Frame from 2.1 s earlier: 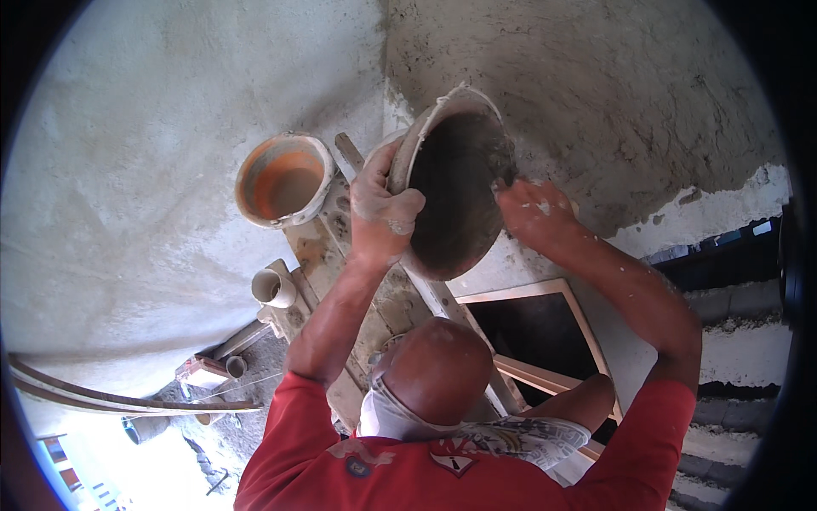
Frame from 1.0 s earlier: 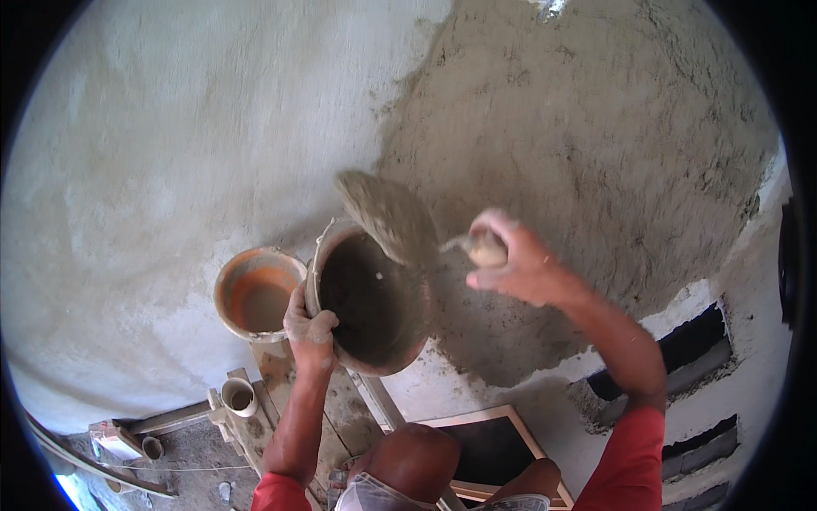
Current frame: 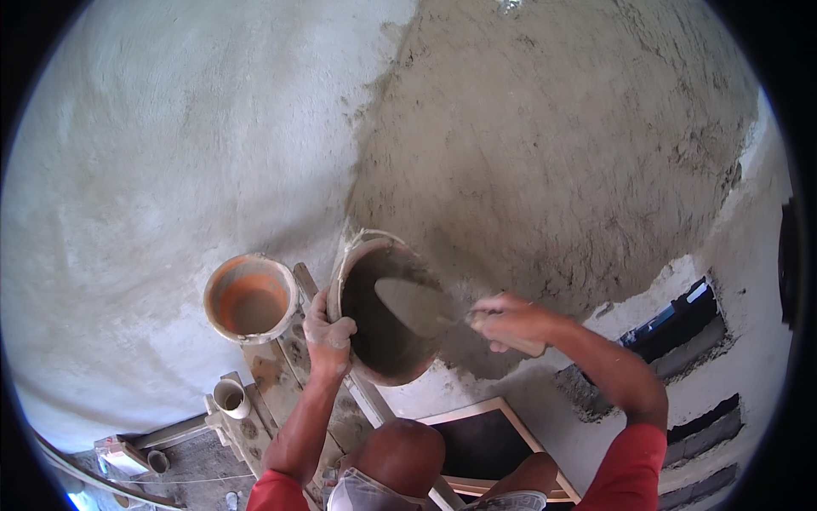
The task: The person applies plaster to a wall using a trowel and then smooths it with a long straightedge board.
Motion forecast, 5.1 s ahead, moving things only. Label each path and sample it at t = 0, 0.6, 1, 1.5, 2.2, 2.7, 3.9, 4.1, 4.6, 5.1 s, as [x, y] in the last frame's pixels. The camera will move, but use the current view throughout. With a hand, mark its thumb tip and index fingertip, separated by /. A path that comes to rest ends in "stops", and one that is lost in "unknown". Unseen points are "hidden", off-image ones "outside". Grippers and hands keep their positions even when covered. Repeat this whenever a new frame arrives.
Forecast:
mortar-coated grey bucket: [387, 309] [431, 311] [437, 323] [436, 322] [378, 288] [348, 286] [442, 316] [455, 326] [464, 323] [469, 325]
wooden-handled trowel: [447, 317] [464, 297] [469, 324] [442, 348] [417, 283] [377, 61] [464, 340] [482, 301] [472, 326] [479, 322]
left hand: [348, 324]/[342, 286] [391, 314]/[395, 269] [398, 323]/[406, 274] [413, 322]/[426, 278] [335, 295]/[329, 251] [306, 307]/[300, 267] [400, 318]/[408, 271] [418, 324]/[426, 278] [434, 322]/[439, 283] [446, 325]/[456, 285]
right hand: [484, 321]/[472, 310] [485, 331]/[471, 312] [491, 348]/[479, 324] [457, 362]/[447, 342] [452, 311]/[449, 283] [447, 92]/[427, 71] [493, 355]/[480, 339] [494, 340]/[486, 320] [484, 354]/[476, 333] [487, 347]/[483, 334]

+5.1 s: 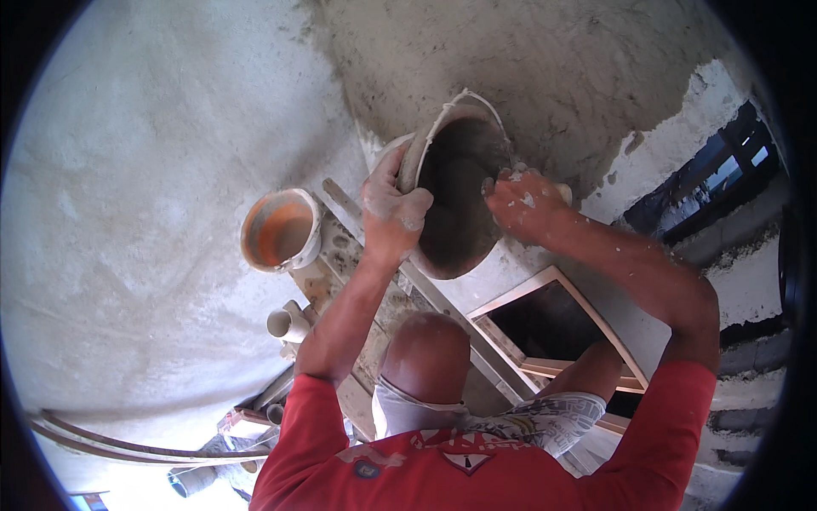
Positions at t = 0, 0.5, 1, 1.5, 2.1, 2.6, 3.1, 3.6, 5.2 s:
mortar-coated grey bucket: [452, 187] [439, 186] [370, 163] [348, 191] [397, 204] [383, 209] [378, 203] [387, 213] [391, 215]
wooden-handled trowel: [490, 183] [445, 227] [419, 147] outside [524, 185] [429, 215] [419, 173] [427, 241] [430, 249]
left hand: [421, 193]/[423, 146] [402, 193]/[397, 154] [323, 191]/[309, 150] [308, 221]/[294, 189] [359, 231]/[343, 197] [355, 247]/[338, 212] [339, 233]/[328, 192] [351, 240]/[343, 201] [370, 250]/[350, 210]
right hand: [506, 210]/[500, 195] [468, 243]/[467, 222] [470, 173]/[470, 141] outside [526, 186]/[526, 169] [427, 231]/[429, 217] [454, 210]/[432, 198] [447, 251]/[430, 244] [446, 259]/[439, 250]

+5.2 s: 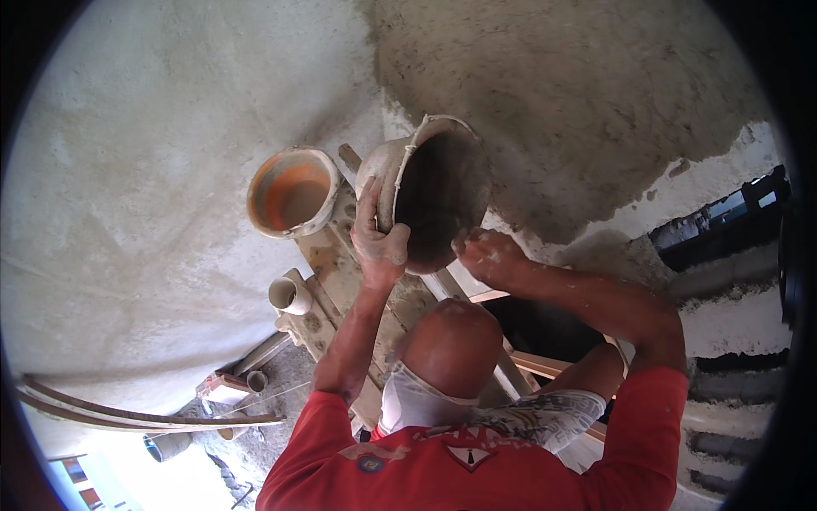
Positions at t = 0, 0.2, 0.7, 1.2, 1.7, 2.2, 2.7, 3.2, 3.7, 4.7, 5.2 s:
mortar-coated grey bucket: [428, 192] [421, 186] [440, 179] [398, 175] [377, 199] [374, 237] [373, 255] [361, 277] [360, 277] [374, 264] [374, 264]
wooden-handled trowel: [460, 233] [470, 168] [466, 215] [418, 192] [413, 174] [325, 155] [483, 60] [403, 264] [341, 203] [314, 201] [314, 201]
long straightedge board: [447, 287] [447, 287] [447, 287] [447, 287] [447, 287] [447, 287] [447, 287] [447, 287] [447, 287] [447, 287] [538, 395]
left hand: [401, 226]/[383, 180] [396, 221]/[375, 172] [409, 222]/[414, 165] [359, 212]/[341, 182] [347, 233]/[330, 206] [351, 276]/[333, 248] [346, 289]/[331, 265] [341, 310]/[323, 291] [341, 313]/[321, 301] [321, 299]/[279, 285] [503, 255]/[513, 244]
right hand: [475, 245]/[469, 235] [485, 193]/[481, 171] [466, 227]/[466, 209] [444, 222]/[448, 195] [438, 199]/[438, 171] [332, 156]/[330, 139] [482, 82]/[478, 65] [439, 260]/[414, 242] [329, 202]/[331, 192] [578, 393]/[582, 385] [551, 446]/[555, 452]

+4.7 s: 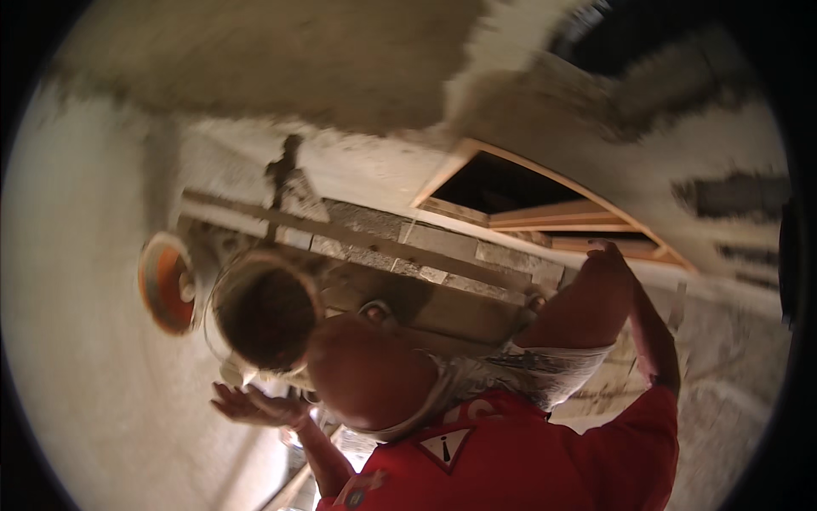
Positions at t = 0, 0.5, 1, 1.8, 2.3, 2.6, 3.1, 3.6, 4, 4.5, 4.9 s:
long straightedge board: [383, 245] [528, 287] [499, 288] [459, 267] [492, 260] [513, 219] [519, 238] [515, 219] [510, 221] [584, 237] [600, 263]
left hand: [244, 389]/[211, 400] [370, 209]/[382, 177] [413, 232]/[395, 218] [403, 257]/[377, 241] [392, 231]/[390, 234] [379, 188]/[381, 183] [352, 168]/[365, 163] [383, 168]/[390, 164] [376, 176]/[385, 170] [436, 178]/[446, 173] [421, 193]/[438, 187]
right hand: [581, 255]/[581, 242] [585, 310]/[593, 311] [592, 305]/[596, 308] [602, 277]/[604, 277] [631, 278]/[626, 273] [606, 268]/[625, 263] [612, 273]/[607, 267] [616, 262]/[614, 258] [624, 264]/[618, 256] [659, 291]/[680, 294] [685, 295]/[681, 288]

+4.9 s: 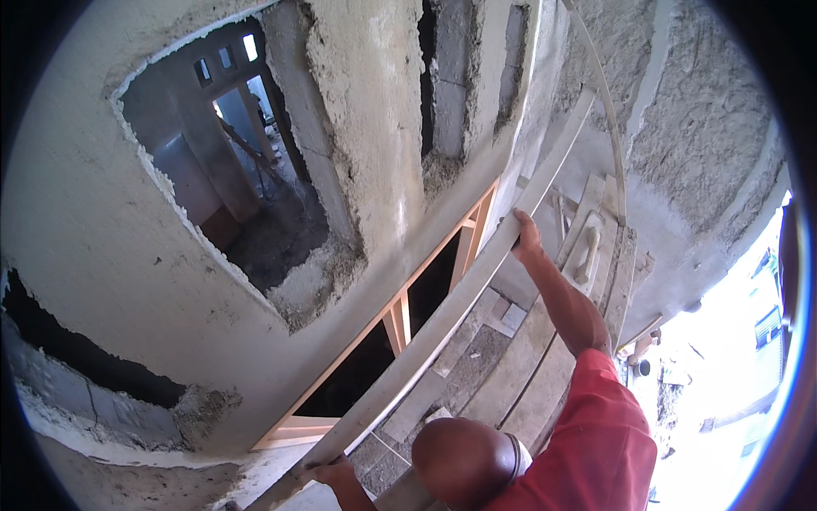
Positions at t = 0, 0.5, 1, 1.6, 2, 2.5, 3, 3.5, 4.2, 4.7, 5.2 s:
long straightedge board: [434, 335] [405, 334] [416, 363] [414, 353] [422, 349] [447, 322] [454, 319] [492, 269] [300, 306] [337, 422] [290, 479]
left hand: [299, 467]/[306, 448] [314, 445]/[317, 430] [371, 410]/[378, 407] [385, 377]/[388, 377] [385, 383]/[387, 382] [363, 429]/[370, 426] [351, 455]/[354, 453] [433, 363]/[399, 325] [413, 321]/[377, 299] [343, 426]/[268, 399] [258, 496]/[196, 486]
right hand: [515, 209]/[507, 211] [473, 189]/[473, 181] [528, 176]/[526, 175] [529, 170]/[529, 169] [540, 170]/[541, 167] [480, 228]/[483, 224] [463, 279]/[461, 272] [442, 330]/[448, 315] [468, 335]/[477, 315] [445, 352]/[431, 355] [385, 355]/[386, 337]

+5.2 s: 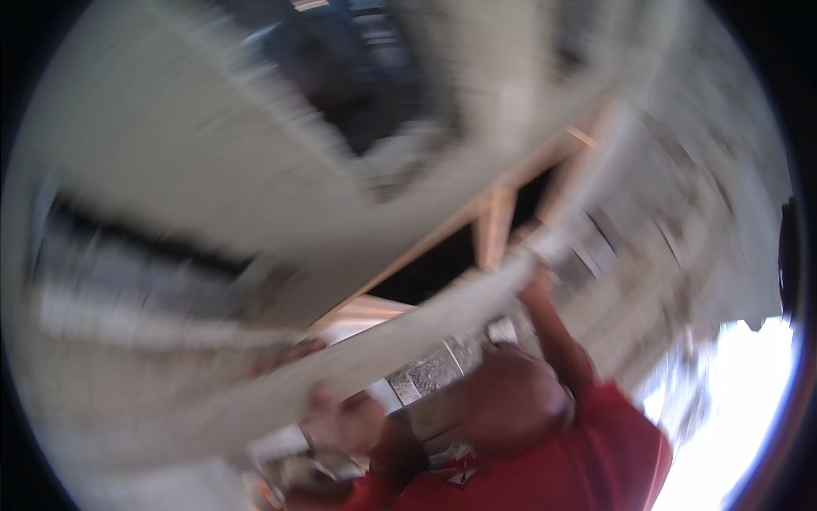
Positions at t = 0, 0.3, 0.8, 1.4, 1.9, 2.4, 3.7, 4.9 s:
long straightedge board: [370, 358] [264, 326] [418, 310] [483, 269] [387, 285] [453, 300] [462, 294] [443, 288]
left hand: [335, 370]/[276, 339] [355, 379]/[303, 346] [81, 373]/[79, 352] [91, 350]/[103, 333] [229, 333]/[241, 317] [361, 337]/[370, 338] [380, 323]/[384, 322] [344, 323]/[351, 319]
right hand: [516, 277]/[524, 259] [568, 257]/[565, 253] [593, 263]/[573, 255] [641, 211]/[628, 202] [669, 176]/[665, 171] [648, 197]/[650, 187] [626, 207]/[627, 190] [617, 190]/[610, 191]

